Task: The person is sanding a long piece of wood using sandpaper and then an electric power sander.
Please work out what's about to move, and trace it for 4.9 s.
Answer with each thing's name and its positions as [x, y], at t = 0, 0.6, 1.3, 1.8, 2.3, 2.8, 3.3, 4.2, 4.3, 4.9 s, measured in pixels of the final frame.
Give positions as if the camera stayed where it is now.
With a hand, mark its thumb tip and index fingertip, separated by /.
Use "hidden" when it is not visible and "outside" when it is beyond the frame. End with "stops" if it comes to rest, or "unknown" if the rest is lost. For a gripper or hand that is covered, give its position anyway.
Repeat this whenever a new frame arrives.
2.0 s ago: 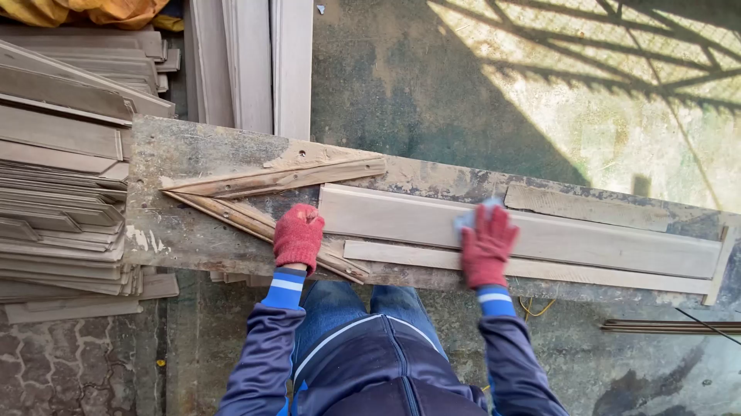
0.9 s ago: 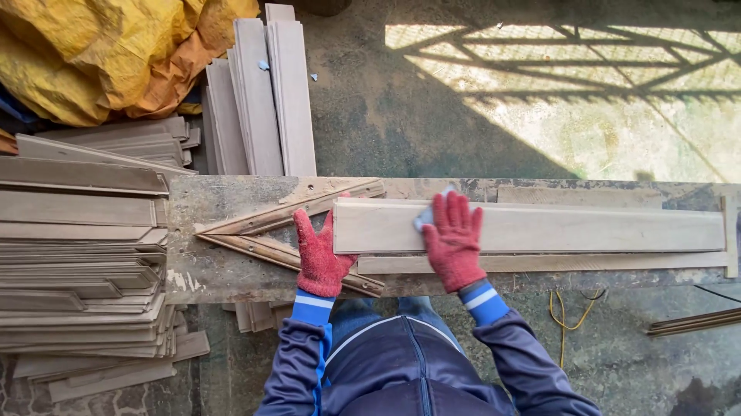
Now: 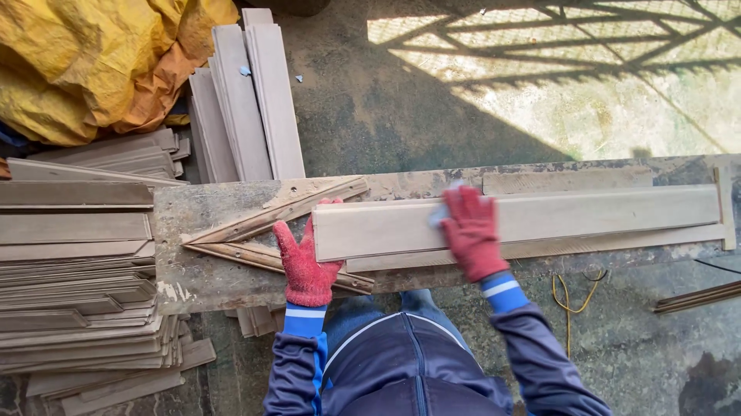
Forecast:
long pale wooden plank: [519, 218] [523, 223] [513, 237] [518, 222] [528, 226] [530, 222] [558, 219] [537, 229] [530, 226] [502, 230]
light blue sandpaper piece: [449, 206] [485, 213] [376, 222] [436, 217] [429, 228] [433, 238] [460, 211] [407, 219] [458, 213] [550, 216]
left hand: [274, 222]/[322, 200] [274, 225]/[321, 203] [273, 231]/[325, 206] [276, 231]/[318, 212] [313, 248]/[313, 230] [316, 265]/[313, 237] [340, 237]/[336, 208] [299, 239]/[330, 219] [326, 254]/[320, 232] [295, 256]/[291, 255]
right hand: [436, 222]/[440, 191] [464, 227]/[476, 197] [366, 244]/[363, 207] [423, 242]/[424, 209] [419, 252]/[419, 217] [424, 254]/[430, 222] [440, 231]/[455, 201] [390, 247]/[387, 215] [433, 231]/[439, 202] [532, 222]/[547, 203]

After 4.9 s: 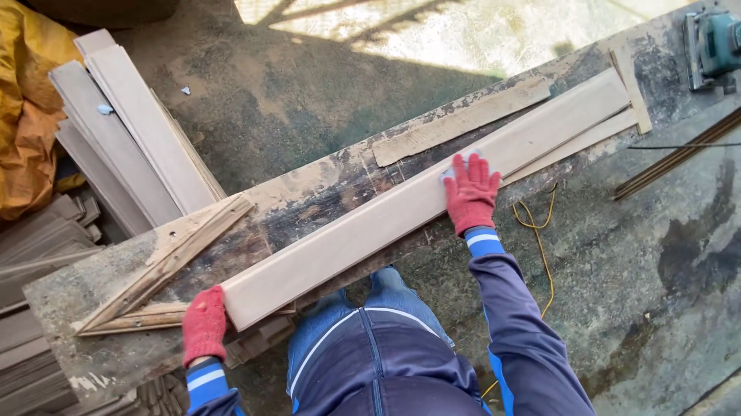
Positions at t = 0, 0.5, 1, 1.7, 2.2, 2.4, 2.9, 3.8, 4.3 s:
long pale wooden plank: [431, 193] [455, 189] [453, 189] [450, 193] [446, 194] [444, 194] [443, 195] [446, 191] [450, 193]
light blue sandpaper piece: [460, 171] [411, 199] [389, 217] [453, 190] [450, 195] [444, 200] [446, 206] [476, 163] [429, 182]
left hand: [221, 294]/[221, 292] [273, 242]/[263, 239] [360, 224]/[336, 201] [361, 225]/[338, 204] [360, 223]/[339, 202] [359, 223]/[338, 201] stops
right hand: [443, 183]/[454, 157] [402, 221]/[400, 193] [382, 241]/[378, 209] [439, 212]/[442, 182] [434, 217]/[438, 188] [426, 217]/[439, 190] [428, 220]/[443, 196] [456, 177]/[467, 152] [412, 196]/[411, 168]

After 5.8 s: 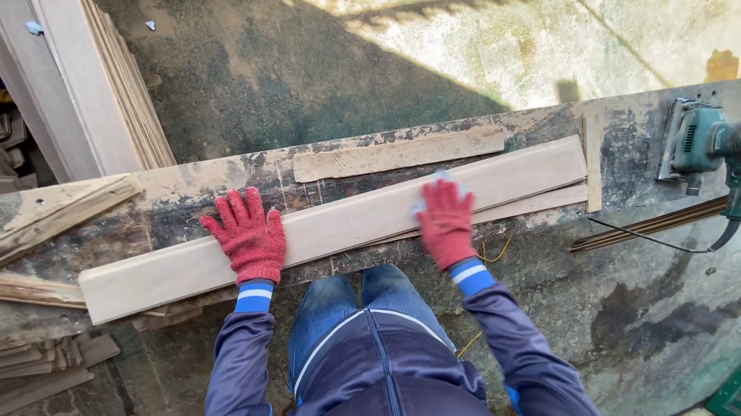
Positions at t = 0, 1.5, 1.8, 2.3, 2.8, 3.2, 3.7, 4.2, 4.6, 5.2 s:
long pale wooden plank: [345, 224] [336, 223] [334, 227] [323, 228] [324, 226] [326, 227] [330, 222] [326, 225] stops
light blue sandpaper piece: [433, 194] [426, 183] [339, 226] [344, 229] [341, 206] [385, 194] [433, 198] [432, 213] [429, 215] [393, 220]
left hand: [275, 212]/[250, 192] [275, 211]/[250, 191] [276, 210]/[251, 190] [276, 210]/[251, 189] [276, 210]/[251, 190] [274, 210]/[250, 189] [272, 210]/[249, 189] [272, 210]/[248, 188] [272, 211]/[248, 190] [204, 239]/[166, 218]
right hand: [411, 216]/[417, 188] [406, 200]/[413, 173] [329, 244]/[328, 215] [337, 245]/[335, 216] [332, 227]/[338, 196] [370, 210]/[385, 180] [419, 212]/[433, 187] [418, 220]/[431, 199] [416, 218]/[421, 201] [380, 220]/[387, 197]

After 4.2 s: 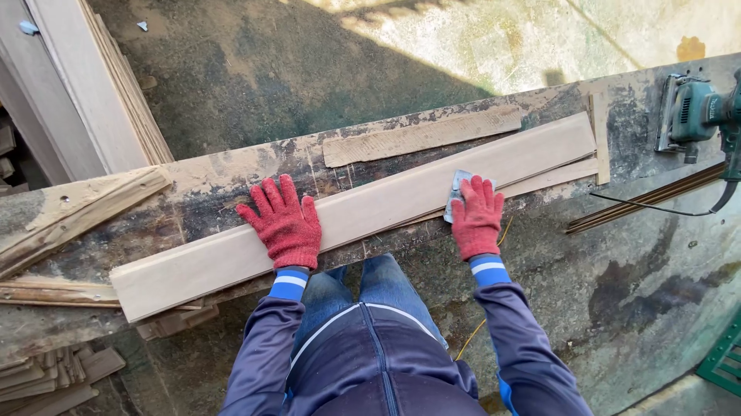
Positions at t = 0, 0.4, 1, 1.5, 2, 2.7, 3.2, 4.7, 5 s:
long pale wooden plank: [364, 210] [359, 213] [366, 214] [362, 213] [360, 212] [352, 217] [349, 221] [371, 207] [365, 215]
light blue sandpaper piece: [461, 194] [457, 197] [427, 202] [320, 223] [279, 249] [385, 220] [378, 224] [491, 159] [431, 194]
left hand: [309, 198]/[283, 178] [310, 199]/[284, 179] [241, 231]/[202, 212] [228, 237]/[199, 221] [227, 238]/[195, 220] [228, 237]/[195, 220] [227, 238]/[195, 221] [257, 225]/[220, 203] [377, 178]/[350, 158]
right hand: [448, 202]/[459, 180] [444, 200]/[448, 184] [415, 202]/[420, 179] [318, 237]/[313, 208] [284, 268]/[273, 235] [373, 231]/[373, 200] [368, 236]/[360, 210] [479, 172]/[500, 148] [433, 207]/[428, 178]

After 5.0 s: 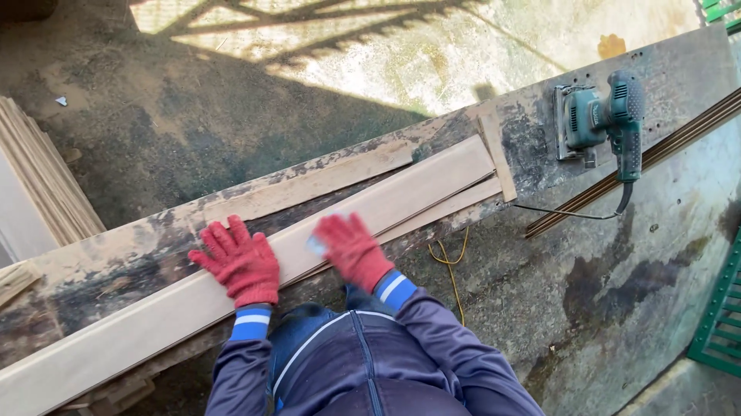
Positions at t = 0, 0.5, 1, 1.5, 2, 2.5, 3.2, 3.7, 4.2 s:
long pale wooden plank: [255, 273] [268, 268] [273, 266] [269, 263] [270, 265] [271, 261] stops
light blue sandpaper piece: [323, 242] [346, 222] [390, 198] [415, 196] [404, 196] [421, 174] [408, 221] [364, 230] [355, 226]
right hand: [327, 254]/[319, 225] [349, 236]/[347, 205] [389, 209]/[396, 182] [413, 206]/[420, 181] [404, 209]/[410, 182] [415, 188]/[428, 162] [408, 229]/[411, 200] [375, 237]/[362, 213] [365, 238]/[362, 207]

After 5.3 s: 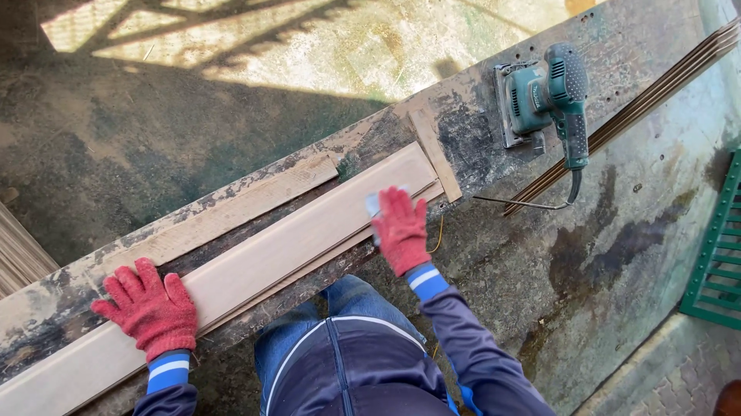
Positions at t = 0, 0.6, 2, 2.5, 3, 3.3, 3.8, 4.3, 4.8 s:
long pale wooden plank: [203, 295] [202, 292] [207, 289] [211, 291] [206, 294] [201, 292] [204, 304] [203, 302] [148, 326]
light blue sandpaper piece: [379, 208] [386, 202] [366, 219] [322, 211] [321, 214] [409, 161] [317, 215] [223, 261] [193, 266]
left hand: [174, 277]/[140, 261] [177, 274]/[141, 259] [182, 270]/[147, 254] [183, 272]/[148, 256] [184, 271]/[150, 255] [184, 267]/[151, 253] [188, 282]/[145, 266] outside outside
right hand: [379, 218]/[389, 187] [386, 215]/[398, 185] [363, 229]/[372, 199] [325, 227]/[327, 191] [320, 232]/[325, 196] [392, 177]/[414, 150] [314, 233]/[324, 200] [215, 281]/[232, 246] [185, 287]/[195, 252]

